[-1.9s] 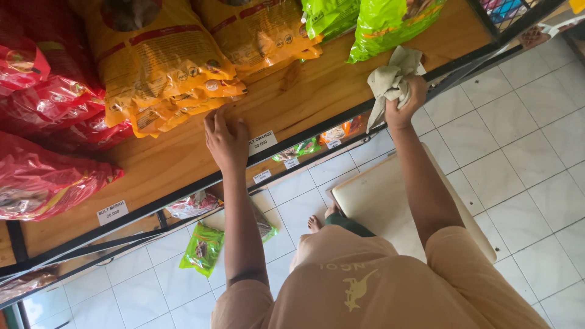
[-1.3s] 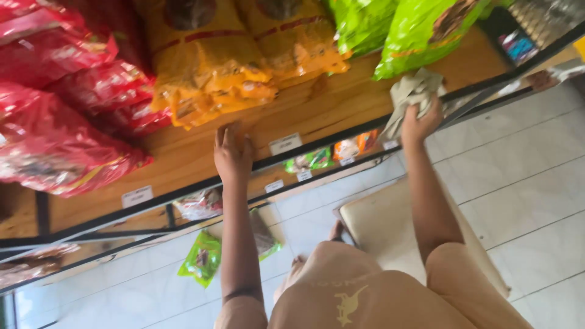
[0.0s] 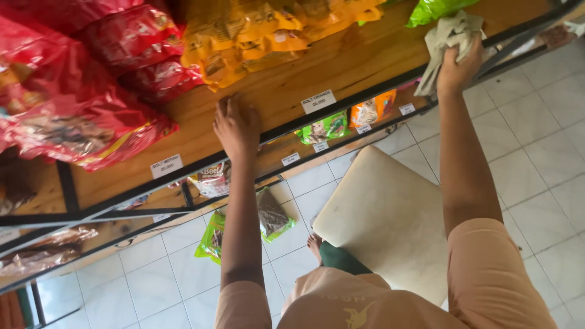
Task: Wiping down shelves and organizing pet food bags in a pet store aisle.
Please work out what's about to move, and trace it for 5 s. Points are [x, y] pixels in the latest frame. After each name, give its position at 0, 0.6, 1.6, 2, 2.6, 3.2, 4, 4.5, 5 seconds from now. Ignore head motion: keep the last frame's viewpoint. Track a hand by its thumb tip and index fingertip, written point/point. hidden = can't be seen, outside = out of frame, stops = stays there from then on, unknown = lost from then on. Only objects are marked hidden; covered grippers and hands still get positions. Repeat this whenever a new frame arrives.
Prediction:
beige wiping cloth: [448, 44] [459, 98] [507, 301] [519, 278] [521, 272] [402, 166] [312, 91] [338, 80] [330, 124]
left hand: [248, 110]/[239, 94] [264, 103]/[262, 95] [386, 223]/[396, 221] [382, 235]/[390, 231] [364, 261]/[366, 251] outside outside outside [305, 324]/[302, 315]
right hand: [456, 46]/[476, 28] [478, 102]/[483, 99] [507, 300]/[516, 305] [534, 279]/[530, 281] [543, 263]/[537, 266] [413, 170]/[421, 155] [314, 79]/[314, 72] [333, 78]/[342, 53] [331, 112]/[333, 101]

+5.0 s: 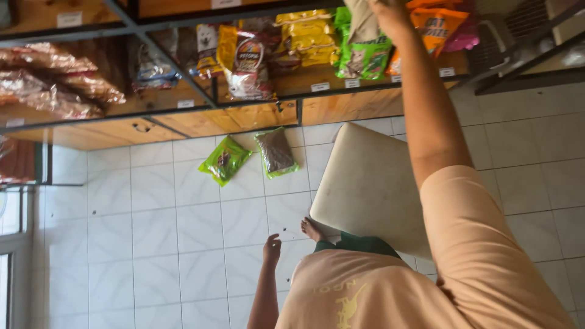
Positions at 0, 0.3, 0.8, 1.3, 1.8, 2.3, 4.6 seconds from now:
beige wiping cloth: [364, 16] [368, 8] [450, 210] [542, 227] [493, 185] [495, 189] outside
stool with cream square seat: [375, 190] [375, 190] [392, 183] [399, 183] [392, 173] [376, 145] [376, 145]
left hand: [280, 237]/[279, 230] [288, 233]/[285, 227] [359, 197]/[358, 190] [420, 199]/[421, 192] [396, 175]/[398, 167] [374, 190]/[374, 184] [314, 254]/[310, 246]
right hand: outside [376, 1]/outside [458, 197]/[452, 194] [561, 214]/[549, 217] [504, 191]/[504, 183] [500, 195]/[504, 187] outside

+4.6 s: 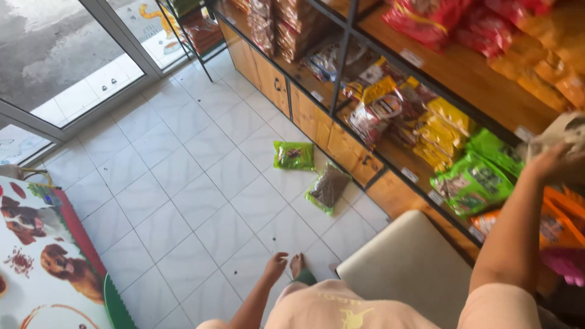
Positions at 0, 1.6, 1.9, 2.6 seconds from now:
left hand: [286, 258]/[289, 251] outside outside outside

